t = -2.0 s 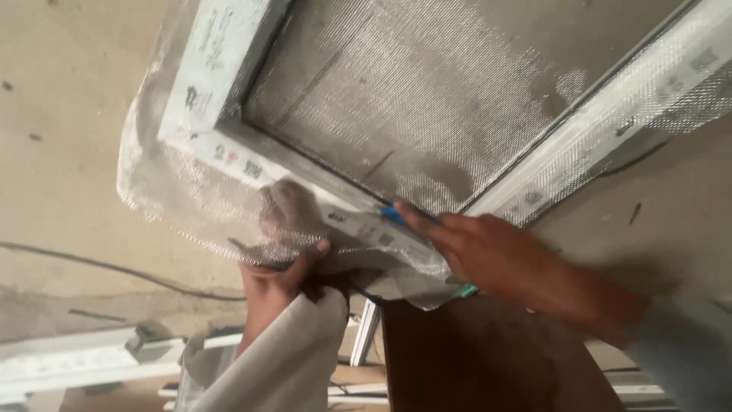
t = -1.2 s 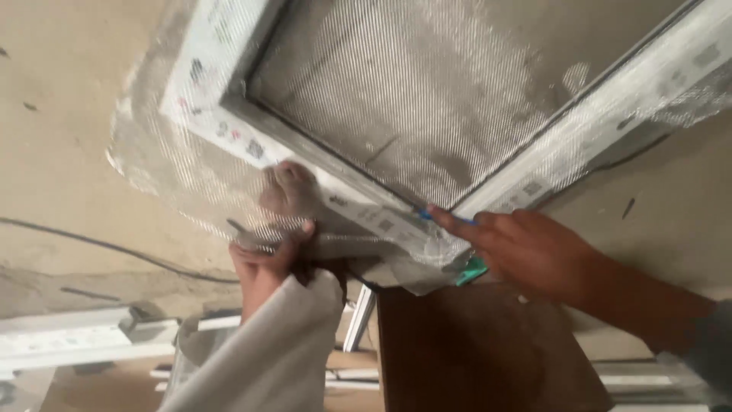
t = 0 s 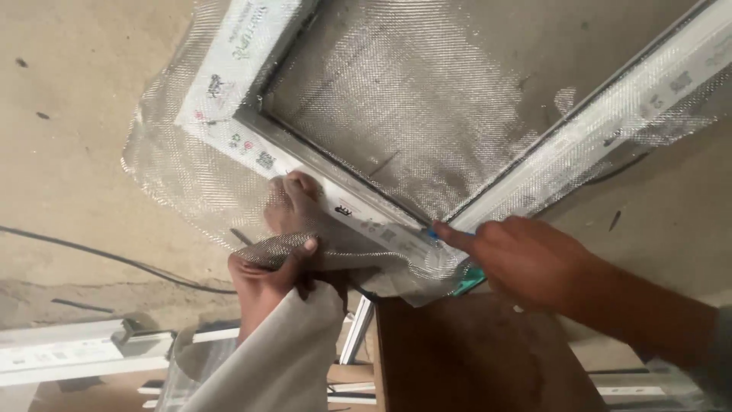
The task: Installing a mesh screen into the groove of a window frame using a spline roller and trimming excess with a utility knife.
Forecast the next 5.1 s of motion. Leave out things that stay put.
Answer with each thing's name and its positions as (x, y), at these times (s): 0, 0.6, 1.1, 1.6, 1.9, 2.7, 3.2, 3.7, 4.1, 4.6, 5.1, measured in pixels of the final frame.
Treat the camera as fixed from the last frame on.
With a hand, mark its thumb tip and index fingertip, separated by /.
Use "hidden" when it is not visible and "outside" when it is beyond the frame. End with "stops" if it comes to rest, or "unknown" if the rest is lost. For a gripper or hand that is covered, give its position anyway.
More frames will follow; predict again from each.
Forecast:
blue utility knife: (448, 238) (448, 240) (456, 236) (528, 318) (582, 250) stops
green spline roller: (469, 280) (469, 280) (469, 280) (469, 280) (469, 280) (437, 234) (415, 243) (332, 152) (376, 219) (303, 146) (297, 138)
left hand: (311, 242)/(297, 243) (306, 248)/(306, 256) (291, 242)/(286, 252) (308, 250)/(306, 270) (257, 239)/(259, 248) (263, 235)/(258, 245) (263, 238)/(257, 250) (276, 244)/(267, 256) (251, 238)/(245, 253) (261, 252)/(258, 259) (272, 238)/(276, 243)
right hand: (504, 269)/(437, 218) (503, 254)/(440, 226) (489, 249)/(446, 236) (547, 327)/(519, 322) (511, 285)/(494, 257) (447, 249)/(459, 217) (430, 261)/(444, 241) (380, 209)/(404, 167) (396, 233)/(408, 188) (334, 165)/(350, 119) (324, 155)/(340, 102)

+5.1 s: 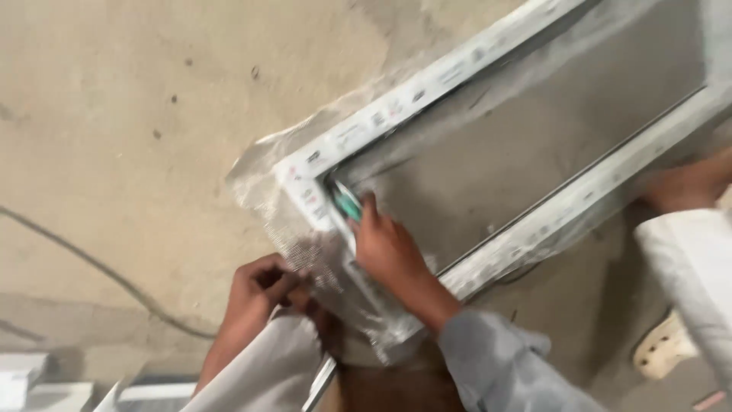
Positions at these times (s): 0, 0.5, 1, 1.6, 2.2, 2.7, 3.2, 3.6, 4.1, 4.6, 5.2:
white window frame with mesh screen: (515, 143) (518, 145) (511, 146) (538, 154) (521, 153) (514, 149) (519, 151) (510, 158) (453, 148) outside outside
green spline roller: (349, 206) (577, 254) (566, 251) (588, 168) (513, 101) (543, 50) (469, 98) (547, 134) (599, 211) (527, 187) (516, 256)
left hand: (300, 275)/(300, 280) (296, 244)/(290, 232) (298, 239)/(295, 237) (491, 85)/(496, 25) (479, 51)/(455, 41) (478, 24)/(452, 30) (483, 29)/(462, 24) (383, 101)/(377, 76) unknown
right hand: (354, 222)/(371, 193) (558, 242)/(567, 241) (552, 231)/(548, 224) (573, 166)/(582, 172) (541, 103)/(525, 85) (583, 49)/(555, 41) (504, 93)/(488, 90) (563, 155)/(572, 156) (611, 192)/(611, 188) (584, 149)/(588, 144) (689, 148)/(665, 151)

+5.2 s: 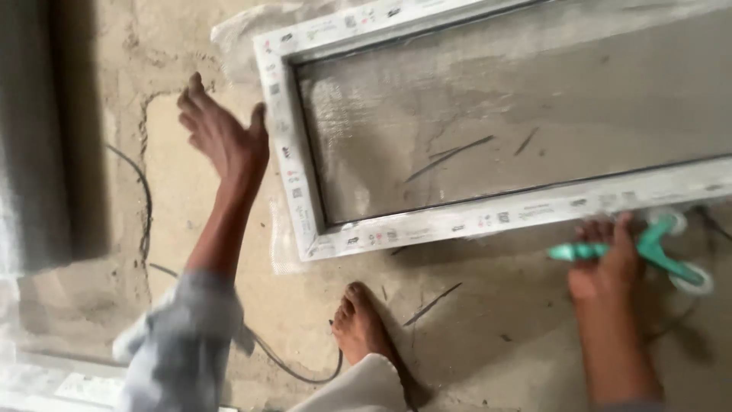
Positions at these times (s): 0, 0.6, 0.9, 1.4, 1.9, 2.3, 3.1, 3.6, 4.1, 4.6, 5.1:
white window frame with mesh screen: (526, 109) (559, 139) (559, 139) (559, 139) (559, 139) (579, 73) (570, 185) (587, 191) (597, 176) (574, 193) (574, 193)
green spline roller: (640, 250) outside outside outside (646, 341) (646, 341) (646, 341) (636, 316) (640, 262) (625, 273) (508, 247)
left hand: (261, 110)/(204, 80) outside unknown

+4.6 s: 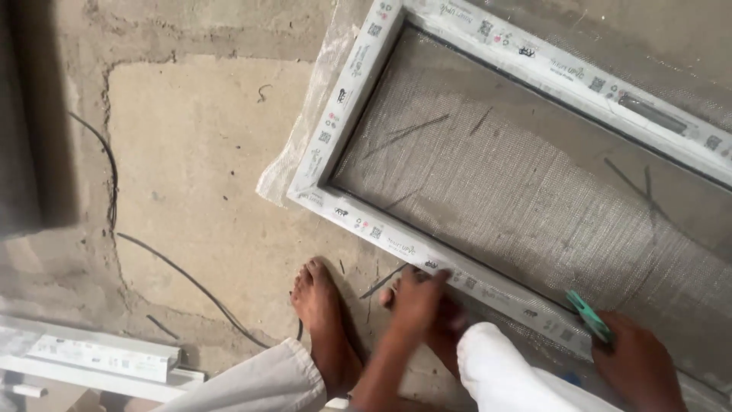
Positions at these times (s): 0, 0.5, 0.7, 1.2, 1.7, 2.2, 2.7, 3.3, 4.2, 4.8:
green spline roller: (590, 317) (453, 205) (376, 163) (352, 161) (336, 159) (344, 178) (418, 207) (450, 224) (336, 207) (349, 219)
left hand: (448, 273)/(419, 273) (315, 155)/(294, 146) (313, 152)/(293, 156) (296, 213)/(288, 211) (311, 210)/(308, 203) (312, 214)/(307, 203) (311, 217)/(309, 209) (322, 216)/(303, 210) (324, 211)/(309, 210) (327, 214)/(308, 215)
right hand: (599, 344)/(596, 318) (459, 227)/(465, 207) (391, 183)/(399, 181) (371, 180)/(384, 178) (362, 188)/(376, 172) (377, 200)/(385, 171) (440, 233)/(435, 199) (456, 244)/(468, 227) (389, 223)/(389, 192) (390, 228)/(395, 197)

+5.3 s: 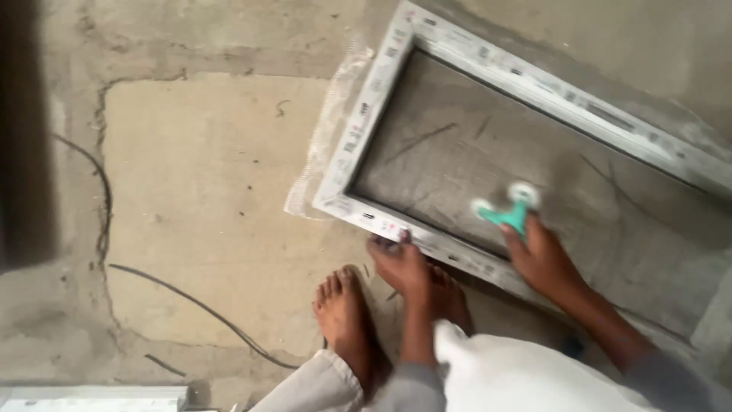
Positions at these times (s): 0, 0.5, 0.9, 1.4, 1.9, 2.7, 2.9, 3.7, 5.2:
white window frame with mesh screen: (543, 189) (458, 155) (459, 164) (490, 168) stops
green spline roller: (511, 216) (580, 335) (609, 327) (589, 324) (528, 302) (596, 329) (557, 301) (486, 259) (284, 132)
left hand: (399, 234)/(378, 235) (306, 175)/(281, 174) (294, 179)/(269, 177) (297, 180)/(274, 180) (303, 179)/(282, 178) (300, 180)/(286, 184) (300, 178)/(284, 180) (307, 180)/(287, 181) (318, 186)/(303, 178)
right hand: (502, 234)/(502, 233) (591, 348)/(590, 343) (618, 325)/(617, 316) (611, 329)/(616, 321) (552, 303)/(546, 285) (613, 330)/(604, 310) (583, 313)/(578, 291) (520, 273)/(514, 247) (295, 139)/(305, 121)

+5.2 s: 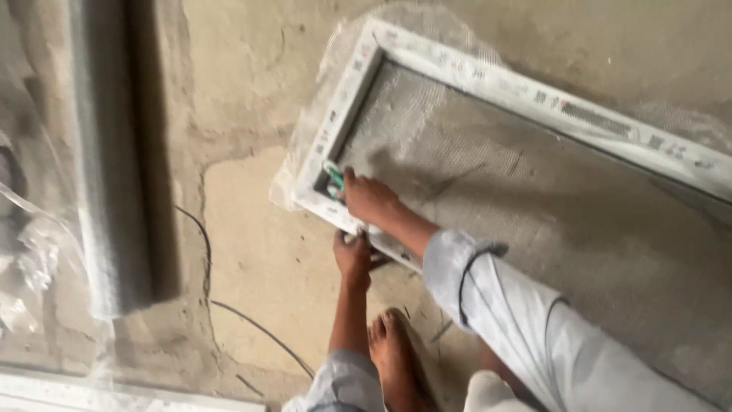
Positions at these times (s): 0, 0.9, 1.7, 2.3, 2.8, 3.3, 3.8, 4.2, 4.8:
blue utility knife: outside outside outside outside outside outside (514, 322) (438, 258) (349, 182)
green spline roller: (336, 180) (567, 300) (462, 232) (333, 167) (589, 338) (578, 385) (578, 385) hidden hidden
left hand: (363, 228)/(352, 220) (356, 223)/(342, 213) (357, 214)/(348, 212) (362, 220)/(359, 222) (363, 221)/(357, 229) (387, 254)/(384, 253) (303, 259)/(306, 249) (279, 217)/(264, 208) (311, 187)/(299, 182)
right hand: (337, 189)/(347, 171) (587, 321)/(584, 290) (479, 256)/(488, 237) (335, 181)/(348, 163) (594, 370)/(596, 339) outside outside/(620, 409) outside/(631, 411) (357, 192)/(353, 177)

